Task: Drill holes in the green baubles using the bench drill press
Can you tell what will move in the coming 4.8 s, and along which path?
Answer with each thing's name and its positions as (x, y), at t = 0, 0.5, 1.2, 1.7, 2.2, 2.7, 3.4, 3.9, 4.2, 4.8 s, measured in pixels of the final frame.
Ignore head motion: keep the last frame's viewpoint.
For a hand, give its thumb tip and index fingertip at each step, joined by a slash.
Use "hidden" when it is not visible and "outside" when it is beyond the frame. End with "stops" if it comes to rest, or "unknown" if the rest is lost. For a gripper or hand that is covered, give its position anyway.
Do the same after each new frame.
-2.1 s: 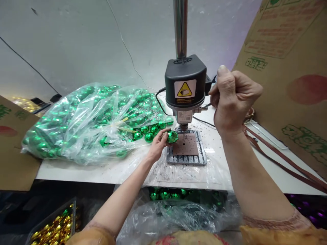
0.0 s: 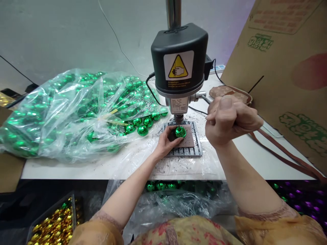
drill press feed lever: (206, 99) (206, 96) (206, 94) (208, 93) (211, 92) (210, 92) (208, 98) (208, 100) (208, 102) (208, 97)
green faceted bauble: (143, 130) (143, 130) (137, 131) (168, 130) (178, 131) (180, 133) (180, 132) (180, 132) (180, 133) (170, 193)
left hand: (183, 138)/(178, 127) (183, 137)/(177, 127) (144, 136)/(149, 129) (167, 127)/(166, 122) (178, 132)/(175, 124) (183, 136)/(179, 125) (184, 136)/(179, 126) (184, 135)/(178, 126) (184, 135)/(178, 126) (172, 209)/(176, 196)
right hand: (221, 99)/(215, 123) (229, 68)/(211, 104) (235, 45)/(212, 87) (236, 43)/(213, 88) (233, 41)/(214, 89) (232, 49)/(213, 92) (225, 96)/(218, 120) (218, 105)/(215, 125) (214, 112)/(212, 129) (237, 45)/(213, 87)

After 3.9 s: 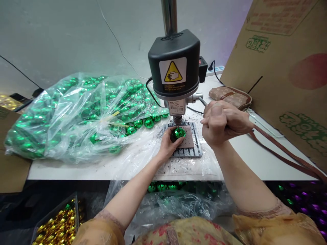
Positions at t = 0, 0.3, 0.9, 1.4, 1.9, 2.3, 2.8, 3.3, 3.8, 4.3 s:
drill press feed lever: (203, 102) (203, 104) (202, 99) (200, 97) (204, 96) (205, 94) (206, 94) (203, 99) (204, 103) (204, 99)
green faceted bauble: (179, 133) (179, 134) (168, 194) hidden hidden hidden hidden hidden hidden hidden
green faceted bauble: (149, 122) (149, 122) (149, 122) (148, 122) (168, 135) (174, 134) (180, 133) stops
left hand: (184, 136)/(178, 127) (183, 136)/(178, 128) (172, 209)/(177, 197) (154, 125)/(153, 117) (173, 139)/(167, 128) (178, 138)/(174, 128) (185, 137)/(178, 127) stops
right hand: (212, 106)/(211, 126) (209, 113)/(209, 130) (223, 52)/(206, 90) (224, 51)/(204, 89) (223, 54)/(206, 90) (225, 48)/(209, 90) (224, 52)/(209, 93) (222, 90)/(209, 116) (215, 102)/(212, 124) (220, 80)/(206, 109)

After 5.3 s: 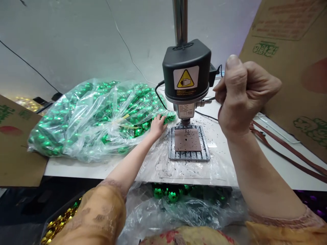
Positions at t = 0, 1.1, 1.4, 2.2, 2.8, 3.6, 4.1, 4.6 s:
drill press feed lever: (212, 99) (218, 96) (218, 97) (215, 103) (214, 106) (217, 104) (212, 101) (212, 96)
green faceted bauble: (165, 119) (183, 135) (187, 135) (187, 135) (188, 135) (180, 151) hidden hidden
green faceted bauble: (172, 117) (172, 117) (172, 117) (172, 117) (172, 117) (172, 117) (172, 117) (175, 124)
left hand: (166, 124)/(168, 118) (184, 138)/(180, 129) (189, 139)/(184, 129) (191, 140)/(186, 129) (191, 140)/(186, 129) (184, 155)/(179, 146) (163, 143)/(165, 142) unknown
right hand: (233, 55)/(217, 92) (231, 62)/(218, 94) (232, 58)/(220, 94) (233, 95)/(222, 118) (224, 108)/(221, 128) (232, 56)/(218, 90) (236, 56)/(215, 91) (232, 61)/(218, 95)

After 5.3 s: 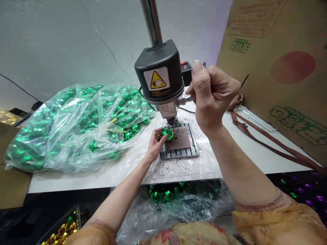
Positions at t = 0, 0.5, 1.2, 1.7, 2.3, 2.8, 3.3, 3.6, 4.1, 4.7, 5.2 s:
drill press feed lever: (189, 97) (190, 98) (188, 102) (188, 105) (186, 104) (184, 101) (183, 101) (184, 100) (186, 99) (187, 98) (188, 101)
green faceted bauble: (168, 135) (176, 134) (175, 134) (176, 135) (176, 135) (157, 205) (153, 209) stops
green faceted bauble: (136, 129) (136, 129) (136, 129) (136, 129) (136, 129) (136, 129) (136, 129) (119, 132) (136, 139) (172, 136) (172, 135)
left hand: (168, 134)/(163, 130) (179, 139)/(173, 129) (180, 140)/(174, 130) (180, 140)/(174, 130) (180, 139)/(174, 129) (158, 219)/(158, 209) (139, 130)/(140, 126) (141, 129)/(141, 125) (155, 131)/(153, 128) (177, 137)/(172, 130) (179, 137)/(174, 130)
right hand: (196, 63)/(189, 95) (194, 61)/(190, 94) (200, 95)/(197, 117) (197, 108)/(201, 126) (197, 96)/(198, 119) (195, 63)/(188, 95) (197, 65)/(188, 95) (197, 65)/(188, 95) (197, 63)/(190, 96) (196, 57)/(190, 93) (200, 87)/(194, 114)

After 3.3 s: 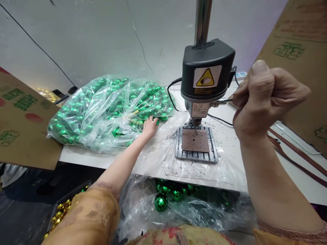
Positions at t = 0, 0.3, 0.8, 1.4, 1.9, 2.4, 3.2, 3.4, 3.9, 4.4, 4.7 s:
drill press feed lever: (228, 100) (229, 99) (233, 99) (236, 98) (235, 101) (231, 104) (231, 107) (233, 102) (233, 101) (229, 99) (232, 98)
green faceted bauble: (155, 122) (156, 122) (179, 129) (197, 135) (198, 135) (197, 135) (198, 135) (196, 136) (196, 198) hidden hidden
left hand: (156, 125)/(158, 121) (158, 124)/(159, 121) (176, 127)/(173, 124) (197, 138)/(192, 130) (198, 138)/(193, 130) (198, 138)/(194, 130) (198, 138)/(193, 130) (198, 139)/(192, 131) (191, 213)/(203, 208) (157, 125)/(159, 119) (166, 121)/(165, 115)
right hand: (259, 64)/(235, 94) (258, 64)/(235, 95) (262, 61)/(237, 96) (265, 54)/(239, 93) (258, 88)/(238, 115) (251, 98)/(237, 123) (241, 110)/(237, 130) (258, 67)/(236, 99) (267, 50)/(237, 83) (262, 52)/(233, 83) (261, 51)/(234, 86)

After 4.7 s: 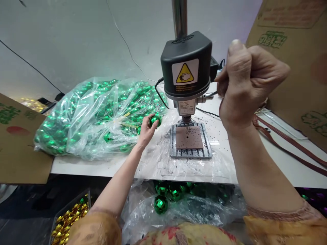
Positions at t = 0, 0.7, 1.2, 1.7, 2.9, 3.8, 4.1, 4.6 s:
drill press feed lever: (215, 93) (220, 92) (219, 92) (219, 92) (214, 101) (214, 98) (210, 98) (211, 97)
green faceted bauble: (155, 120) (188, 132) (189, 132) (192, 131) (189, 132) (191, 197) hidden hidden
green faceted bauble: (141, 129) (141, 129) (141, 129) (141, 129) (141, 129) (141, 129) (141, 129) (151, 127)
left hand: (158, 121)/(157, 115) (187, 135)/(184, 128) (190, 136)/(184, 127) (193, 136)/(187, 127) (194, 137)/(186, 128) (197, 211)/(200, 200) (159, 152)/(165, 148) (154, 127)/(151, 121)
right hand: (237, 42)/(215, 80) (239, 37)/(223, 81) (237, 40)/(222, 82) (240, 39)/(221, 83) (227, 103)/(224, 124) (245, 51)/(220, 82) (240, 48)/(218, 87) (241, 47)/(218, 85)

